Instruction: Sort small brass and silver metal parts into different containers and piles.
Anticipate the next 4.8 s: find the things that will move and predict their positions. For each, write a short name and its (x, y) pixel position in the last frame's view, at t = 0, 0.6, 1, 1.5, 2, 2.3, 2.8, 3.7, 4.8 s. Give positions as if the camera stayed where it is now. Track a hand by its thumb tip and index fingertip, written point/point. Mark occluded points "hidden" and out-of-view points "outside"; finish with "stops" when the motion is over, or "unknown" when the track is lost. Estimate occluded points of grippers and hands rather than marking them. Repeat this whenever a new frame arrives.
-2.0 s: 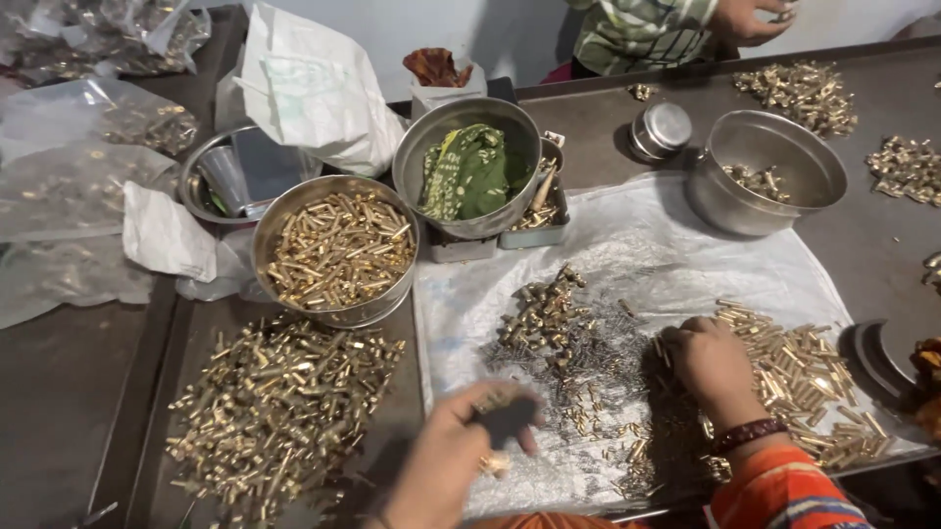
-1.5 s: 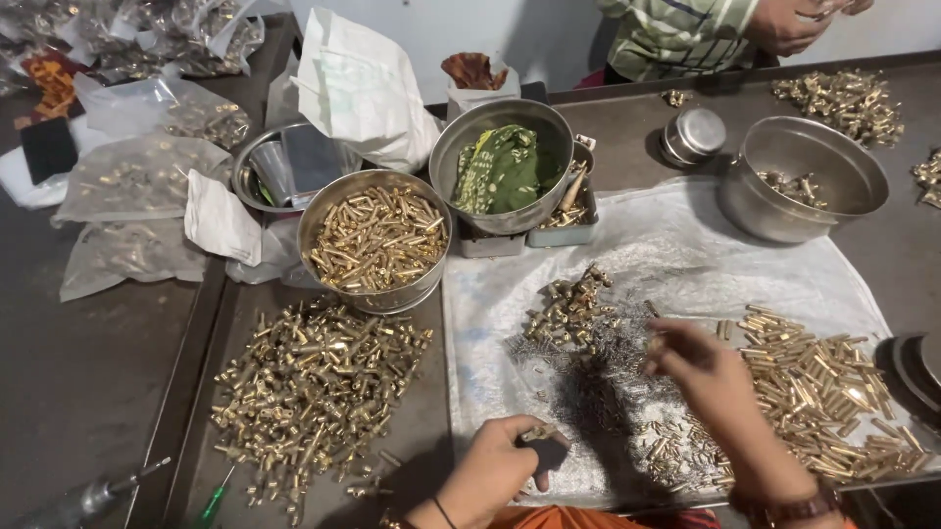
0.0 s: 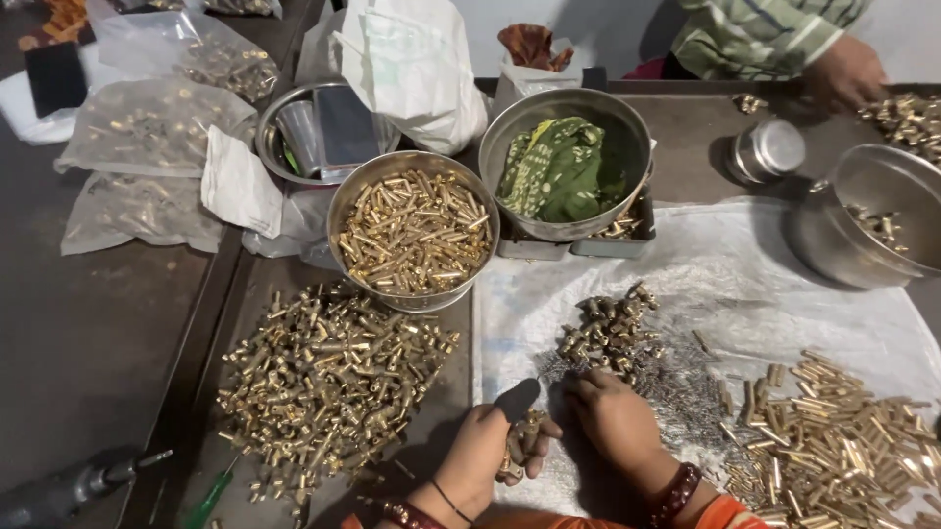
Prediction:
handful of brass fittings: (520, 444) (534, 441) (531, 475) hidden hidden hidden hidden hidden hidden
handful of brass fittings: hidden hidden hidden hidden hidden (581, 404) (551, 420) (563, 433) (549, 435)
left hand: (526, 390)/(548, 434) (523, 413)/(546, 423) (528, 430)/(537, 437) (343, 370)/(320, 329) (545, 406)/(571, 374) (564, 426)/(584, 387) (548, 442)/(566, 430) (566, 453)/(592, 435) (549, 420)/(561, 436)
right hand: (575, 404)/(563, 384) (569, 425)/(567, 412) (559, 467)/(563, 454) (597, 472)/(599, 466) (660, 351)/(655, 339) (611, 392)/(609, 375) (578, 424)/(586, 397) (704, 337)/(708, 331) (610, 390)/(604, 379)

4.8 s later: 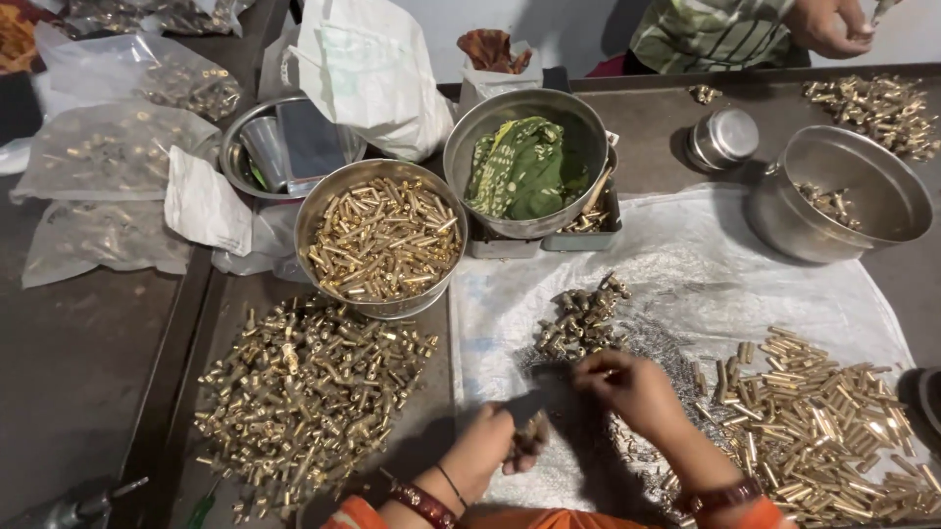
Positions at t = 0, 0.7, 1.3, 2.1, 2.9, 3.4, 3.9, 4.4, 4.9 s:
handful of brass fittings: (528, 435) (517, 424) (523, 450) (520, 437) (525, 422) (540, 435) (548, 441) (545, 426) (546, 424)
left hand: (527, 420)/(540, 434) (513, 388)/(531, 422) (530, 409)/(538, 440) (526, 407)/(542, 405) (533, 440)/(539, 427) (546, 454)/(552, 447) (544, 462)/(564, 445) (544, 450)/(567, 437) (546, 449)/(570, 429)
right hand: (585, 385)/(579, 375) (553, 411)/(552, 396) (543, 447)/(547, 429) (565, 413)/(563, 391) (554, 421)/(553, 406) (565, 436)/(569, 426) (635, 397)/(626, 370) (722, 380)/(730, 369) (592, 432)/(582, 413)

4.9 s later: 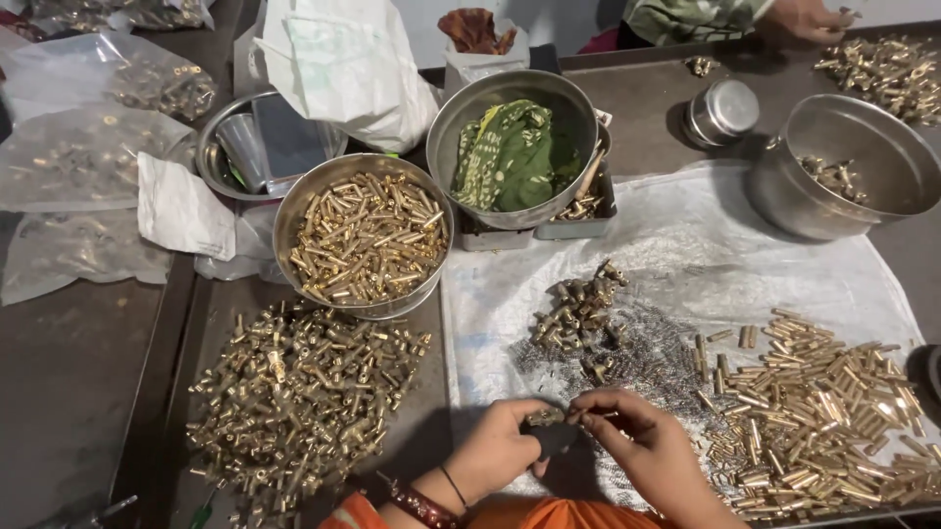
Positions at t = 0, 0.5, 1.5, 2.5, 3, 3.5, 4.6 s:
handful of brass fittings: (545, 417) (545, 415) (569, 402) (538, 426) (524, 422) (536, 434) (533, 437)
left hand: (546, 443)/(571, 421) (540, 444)/(558, 418) (557, 434)/(580, 419) (548, 398)/(562, 427) (519, 384)/(545, 421) (540, 390)/(553, 426) (530, 407)/(549, 412)
right hand: (592, 424)/(582, 405) (612, 385)/(602, 358) (603, 395)/(593, 374) (668, 375)/(667, 359) (635, 424)/(621, 401) (572, 441)/(569, 422) (558, 431)/(558, 415)

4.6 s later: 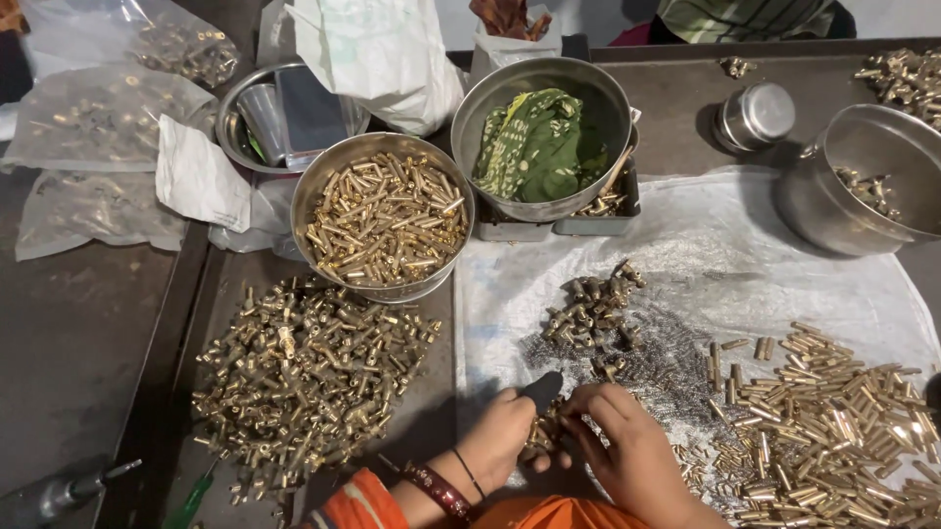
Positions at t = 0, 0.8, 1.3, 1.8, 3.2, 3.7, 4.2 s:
handful of brass fittings: (544, 432) (546, 423) (547, 417) (549, 424) (564, 445) (514, 426) (521, 426)
left hand: (542, 401)/(562, 408) (552, 420)/(563, 406) (555, 433)/(566, 416) (570, 443)/(575, 424) (565, 470)/(585, 458) (516, 389)/(534, 416) (514, 393)/(534, 402)
right hand: (572, 429)/(573, 412) (622, 373)/(625, 357) (572, 408)/(576, 385) (583, 426)/(581, 418) (590, 440)/(585, 430) (567, 394)/(552, 375) (548, 418)/(545, 404)

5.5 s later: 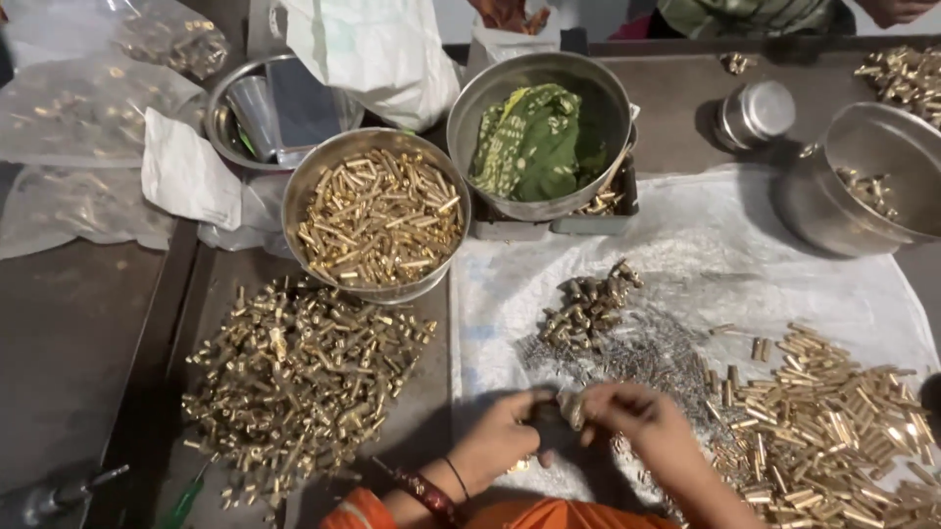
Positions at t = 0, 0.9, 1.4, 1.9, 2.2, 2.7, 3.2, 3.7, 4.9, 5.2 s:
handful of brass fittings: (565, 410) (533, 405) (544, 413) (536, 417) (540, 413) (556, 435) (561, 449) (544, 478) (519, 447) (520, 452)
left hand: (563, 432)/(573, 419) (527, 425)/(544, 411) (541, 430)/(558, 404) (546, 437)/(553, 422) (550, 431)/(559, 429) (554, 455)/(569, 446) (564, 473)/(581, 469) (564, 443)/(577, 458) (529, 398)/(547, 439) (533, 402)/(550, 439)
right hand: (603, 396)/(595, 391) (559, 396)/(561, 379) (574, 415)/(573, 400) (727, 358)/(740, 349) (715, 364)/(732, 360) (594, 420)/(585, 404) (591, 443)/(588, 431) (624, 435)/(621, 409) (690, 463)/(685, 443) (679, 455)/(684, 441)

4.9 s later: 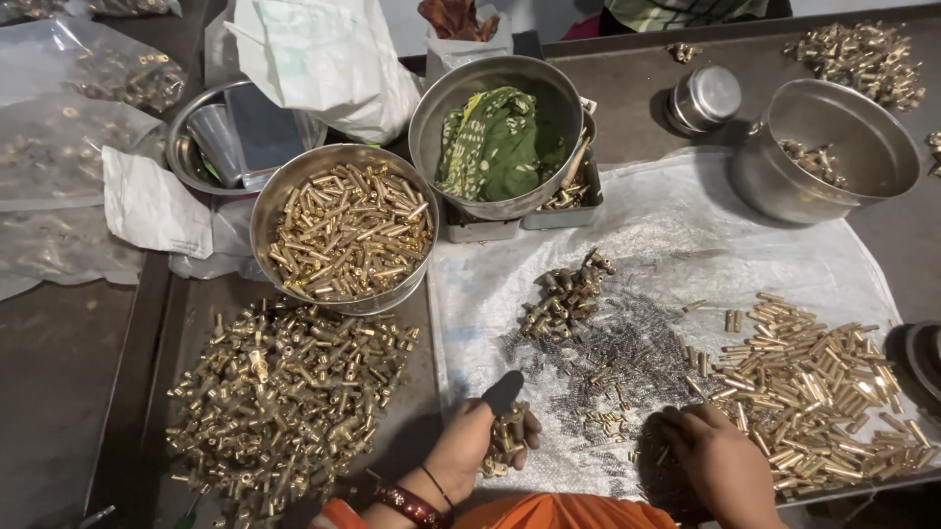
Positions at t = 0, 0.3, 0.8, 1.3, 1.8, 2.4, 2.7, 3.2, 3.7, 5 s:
handful of brass fittings: hidden hidden hidden hidden hidden hidden hidden (580, 289) (547, 376) (559, 401)
left hand: (511, 389)/(532, 427) (515, 393)/(535, 427) (502, 393)/(521, 406) (494, 420)/(505, 428) (284, 385)/(277, 346) (341, 379)/(320, 316) (520, 332)/(525, 297) (559, 327)/(569, 298) (558, 390)/(567, 378) (555, 434)/(580, 403)
right hand: (671, 435)/(665, 417) (659, 428)/(663, 415) (533, 422)/(534, 410) (541, 440)/(539, 421) (602, 451)/(604, 431) (642, 460)/(640, 436) (630, 327)/(625, 304) (612, 290)/(606, 273) (628, 292)/(626, 276) (705, 357)/(715, 351)

